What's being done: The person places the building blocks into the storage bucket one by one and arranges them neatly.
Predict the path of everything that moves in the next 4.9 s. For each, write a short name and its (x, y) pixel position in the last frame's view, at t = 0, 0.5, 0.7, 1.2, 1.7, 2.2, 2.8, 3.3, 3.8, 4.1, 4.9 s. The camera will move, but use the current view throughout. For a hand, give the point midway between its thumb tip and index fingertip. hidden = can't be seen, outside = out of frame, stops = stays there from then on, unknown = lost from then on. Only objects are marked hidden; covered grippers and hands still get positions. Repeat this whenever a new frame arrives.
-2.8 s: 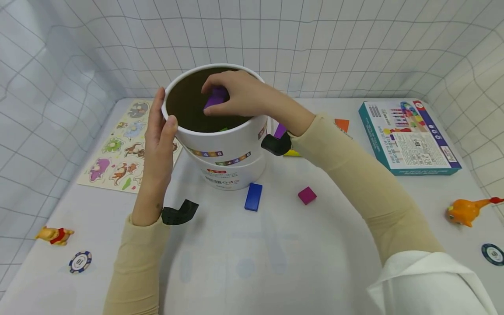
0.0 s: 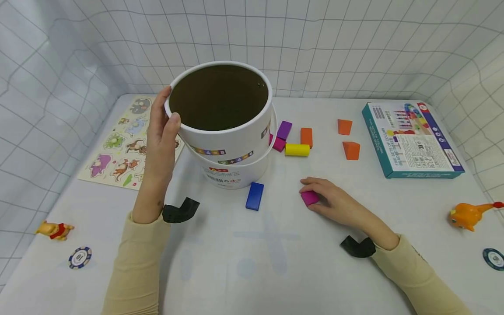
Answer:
magenta cube block: (310, 198) (309, 197) (308, 194) (304, 184) (265, 138) (253, 119) (238, 118) hidden hidden hidden hidden

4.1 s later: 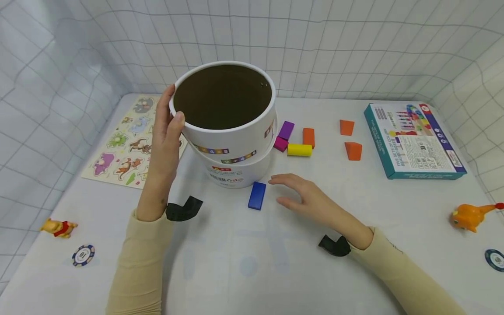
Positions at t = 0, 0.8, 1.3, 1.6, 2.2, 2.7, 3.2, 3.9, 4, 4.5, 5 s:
blue rectangular block: (257, 196) (257, 196) (254, 201) (254, 202) (255, 202) (255, 205) (253, 218) (268, 197) (270, 190) (238, 122) hidden
right hand: (265, 189) (253, 204) (244, 208) unknown

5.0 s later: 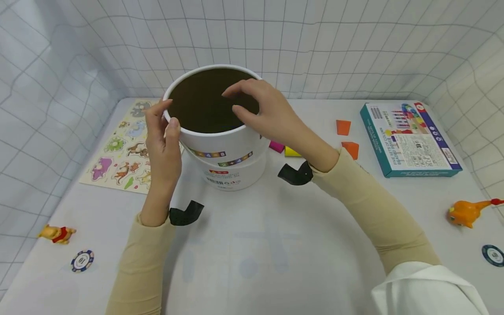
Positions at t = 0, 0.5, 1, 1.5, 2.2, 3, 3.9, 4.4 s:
yellow cylinder block: (292, 152) (292, 152) (292, 152) (298, 153) (306, 157) (243, 115) hidden hidden
right hand: (223, 103) (256, 123) (307, 153) (292, 153) (302, 149) (248, 103) (239, 127) (285, 122)

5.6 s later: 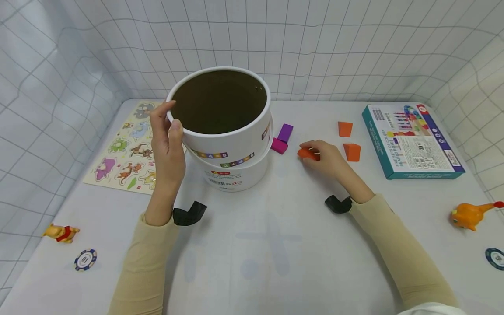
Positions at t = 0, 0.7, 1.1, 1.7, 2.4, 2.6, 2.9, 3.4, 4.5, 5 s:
orange rectangular block: (308, 154) (313, 130) (264, 138) (246, 116) hidden hidden hidden hidden hidden hidden
magenta rectangular block: (280, 146) (280, 146) (280, 146) (280, 146) (280, 146) (280, 146) (280, 146) (280, 146) (286, 150) (292, 150)
right hand: (295, 152) (301, 121) (250, 133) (227, 115) (253, 115) (284, 127) (293, 145) (272, 147) (281, 150) (288, 143)

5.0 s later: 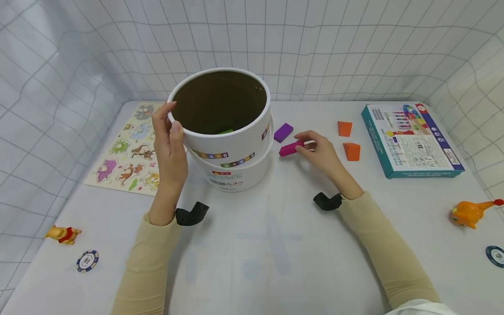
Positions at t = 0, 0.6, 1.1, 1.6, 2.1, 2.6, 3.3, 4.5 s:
magenta rectangular block: (291, 149) (284, 131) (277, 133) (260, 137) (234, 123) hidden hidden hidden
right hand: (288, 143) (288, 128) (279, 126) (262, 128) (234, 121) (258, 114) (276, 130) (272, 137)

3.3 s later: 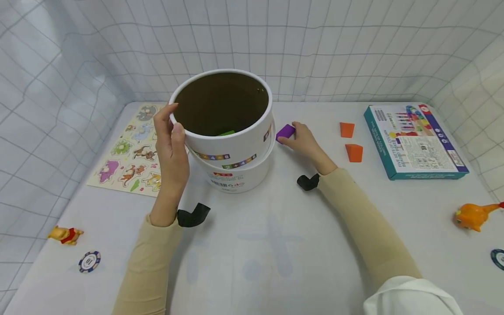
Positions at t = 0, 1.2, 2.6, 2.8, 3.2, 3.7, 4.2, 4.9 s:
purple rectangular block: (285, 132) (282, 138) (291, 122) (287, 114) (278, 103) (258, 105) hidden hidden
right hand: (278, 130) (274, 138) (287, 115) (284, 107) (270, 92) (239, 106) (255, 112) (341, 147)

